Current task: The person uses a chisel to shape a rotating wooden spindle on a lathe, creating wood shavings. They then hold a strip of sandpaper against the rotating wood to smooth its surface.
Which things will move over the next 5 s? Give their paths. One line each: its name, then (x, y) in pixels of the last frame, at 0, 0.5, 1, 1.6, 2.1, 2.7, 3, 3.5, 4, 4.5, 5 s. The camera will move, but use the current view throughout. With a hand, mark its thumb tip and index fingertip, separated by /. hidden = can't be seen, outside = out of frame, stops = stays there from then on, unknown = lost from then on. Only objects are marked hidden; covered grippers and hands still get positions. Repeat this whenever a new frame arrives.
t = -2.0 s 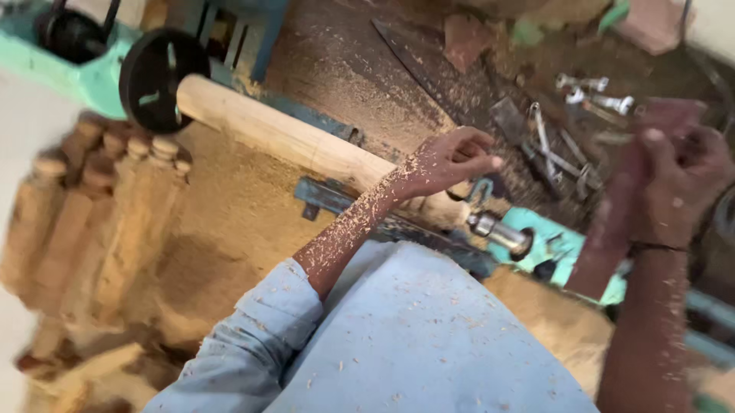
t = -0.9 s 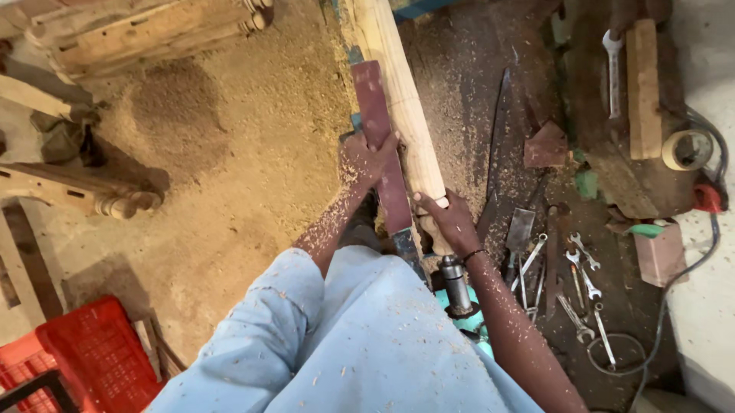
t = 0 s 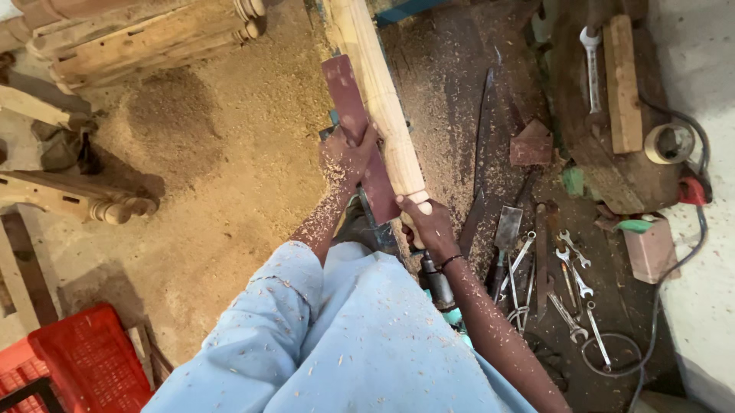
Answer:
left hand: (376, 127)/(355, 140) (376, 122)/(355, 132) (376, 130)/(364, 124) (378, 125)/(357, 131) (377, 126)/(359, 128) (379, 123)/(359, 124) (379, 122)/(363, 122) (378, 122)/(357, 121) (379, 121)/(359, 126) (377, 121)/(355, 122) (376, 122)/(354, 122)
right hand: (399, 200)/(405, 213) (401, 202)/(403, 213) (402, 207)/(405, 215) (396, 224)/(404, 220) (396, 224)/(404, 222) (397, 225)/(405, 222) (396, 236)/(403, 226) (404, 235)/(407, 231) (399, 236)/(406, 221) (386, 202)/(413, 188) (385, 189)/(406, 189)

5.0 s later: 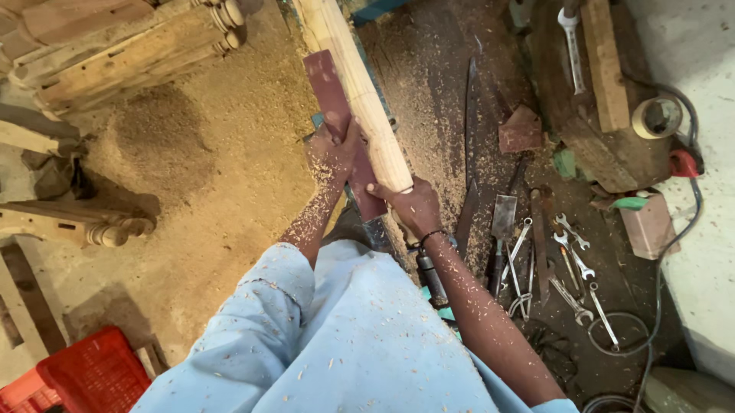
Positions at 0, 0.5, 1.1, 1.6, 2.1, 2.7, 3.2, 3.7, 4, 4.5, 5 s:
right hand: (373, 189)/(394, 188) (378, 196)/(396, 196) (378, 213)/(389, 212) stops

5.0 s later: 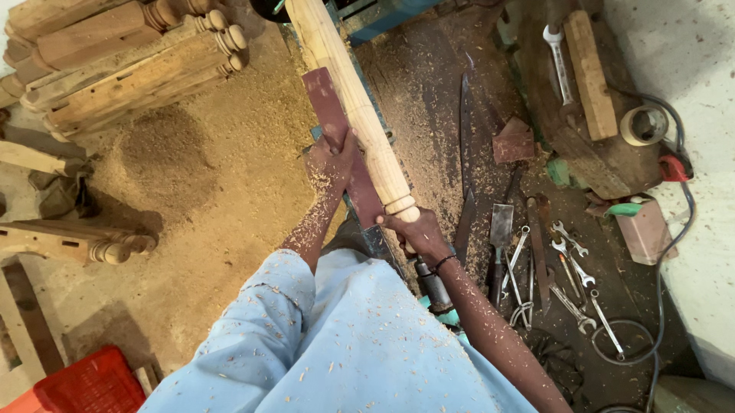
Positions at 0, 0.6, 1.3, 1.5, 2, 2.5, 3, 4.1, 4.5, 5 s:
maroon sandpaper strip: (342, 148) (343, 147) (344, 147) (343, 147) (344, 146) (342, 142) (332, 130) (455, 251) (453, 252) (457, 246)
pale turned wooden spindle: (361, 118) (362, 118) (362, 118) (362, 118) (360, 115) (360, 115) (344, 110) (326, 128) (329, 125) (334, 124)
left hand: (354, 132)/(340, 141) (355, 133)/(340, 144) (355, 132)/(337, 147) (355, 132)/(338, 145) (354, 131)/(332, 141) (354, 126)/(342, 126) (342, 128)/(337, 133) (348, 231)/(377, 210) (359, 252)/(373, 237) (317, 119)/(347, 95)
right hand: (381, 222)/(393, 224) (380, 221)/(392, 224) (381, 221)/(393, 221) (380, 221)/(394, 222) (444, 192)/(440, 190) (496, 145)/(488, 140) (390, 169)/(398, 169) (422, 253)/(451, 269) (420, 252)/(450, 269) (420, 251)/(444, 266)

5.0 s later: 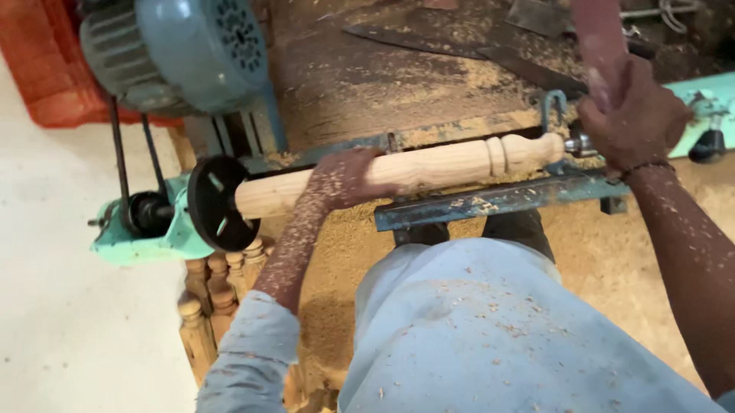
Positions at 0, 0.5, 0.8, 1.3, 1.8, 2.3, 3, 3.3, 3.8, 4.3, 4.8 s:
maroon sandpaper strip: (602, 52) (595, 49) (596, 52) (595, 55) (595, 54) (596, 58) (596, 60) (597, 59) (592, 63) stops
pale turned wooden spindle: (402, 173) (390, 175) (387, 174) stops
left hand: (401, 195)/(376, 152) (347, 188)/(325, 165) (346, 187)/(327, 165) (346, 187)/(328, 163) (346, 187)/(329, 161) (347, 188)/(330, 160) (348, 189)/(330, 161) (349, 189)/(331, 161) (373, 192)/(343, 174) (409, 185)/(376, 161) (410, 184)/(377, 162)
right hand: (587, 105)/(624, 75) (587, 115)/(619, 94) (589, 116)/(620, 98) (586, 118)/(619, 102) (585, 118)/(620, 95) (586, 120)/(617, 96) (585, 123)/(617, 93) (585, 122)/(617, 95) (582, 123)/(614, 93) (574, 121)/(608, 95) (575, 120)/(613, 90)

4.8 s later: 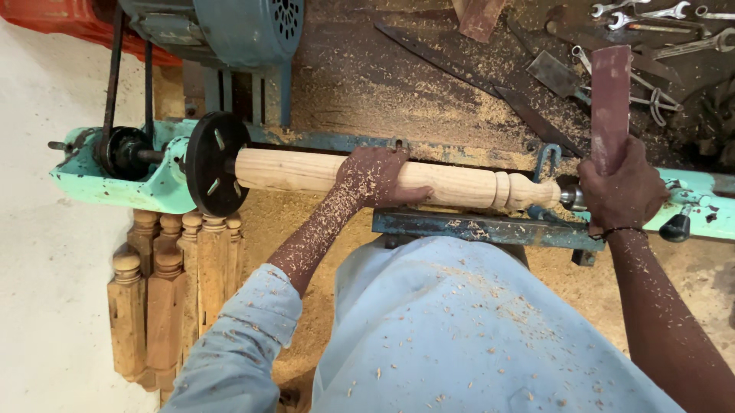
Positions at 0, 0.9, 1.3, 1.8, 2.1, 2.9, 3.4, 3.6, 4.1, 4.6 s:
maroon sandpaper strip: (610, 115) (610, 112) (614, 112) (497, 98) (473, 134) (470, 128) (470, 128) (469, 127) (490, 114) (501, 54)
pale turned wooden spindle: (399, 181) (400, 181) (402, 182) (402, 182) (404, 170) (405, 161) (403, 158) (402, 156) (416, 150) (418, 161)
left hand: (429, 193)/(396, 164) (432, 193)/(395, 166) (433, 192)/(397, 163) (373, 158)/(331, 163) (351, 147)/(342, 175) (342, 137)/(328, 160) (344, 132)/(333, 163) (345, 131)/(335, 162) (345, 128)/(332, 163) (349, 139)/(335, 171)
right hand: (586, 167)/(624, 147) (587, 165)/(622, 150) (590, 165)/(629, 145) (520, 158)/(523, 138) (495, 197)/(476, 145) (492, 188)/(477, 154) (492, 190)/(480, 155) (492, 188)/(482, 153) (506, 158)/(497, 130) (557, 159)/(528, 115)

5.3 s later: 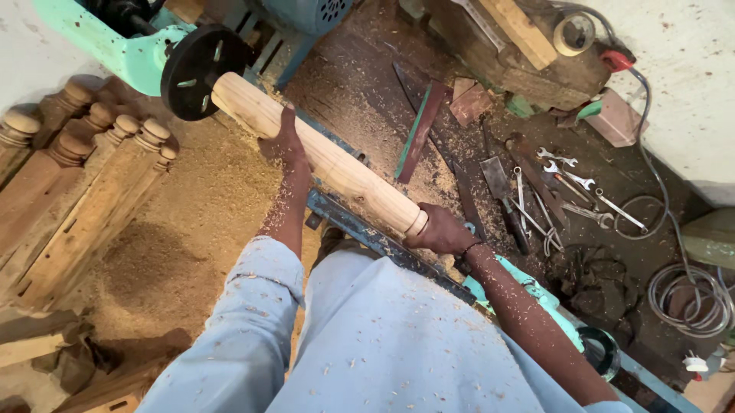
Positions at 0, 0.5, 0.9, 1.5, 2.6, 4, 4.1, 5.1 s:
pale turned wooden spindle: (334, 168) (334, 168) (336, 167) (343, 149) (345, 148) (326, 148) (336, 149) (294, 156)
left hand: (288, 105)/(262, 131) (290, 104)/(264, 129) (290, 112)/(228, 112) (430, 197)/(422, 191) (432, 197)/(421, 198) (411, 228)/(411, 221) (412, 223)/(414, 219) (399, 243)/(393, 224)
right hand: (406, 245)/(410, 221) (412, 245)/(414, 217) (413, 248)/(418, 214) (426, 242)/(429, 228) (430, 236)/(437, 226) (448, 264)/(453, 244) (456, 269)/(461, 241) (517, 292)/(516, 297)

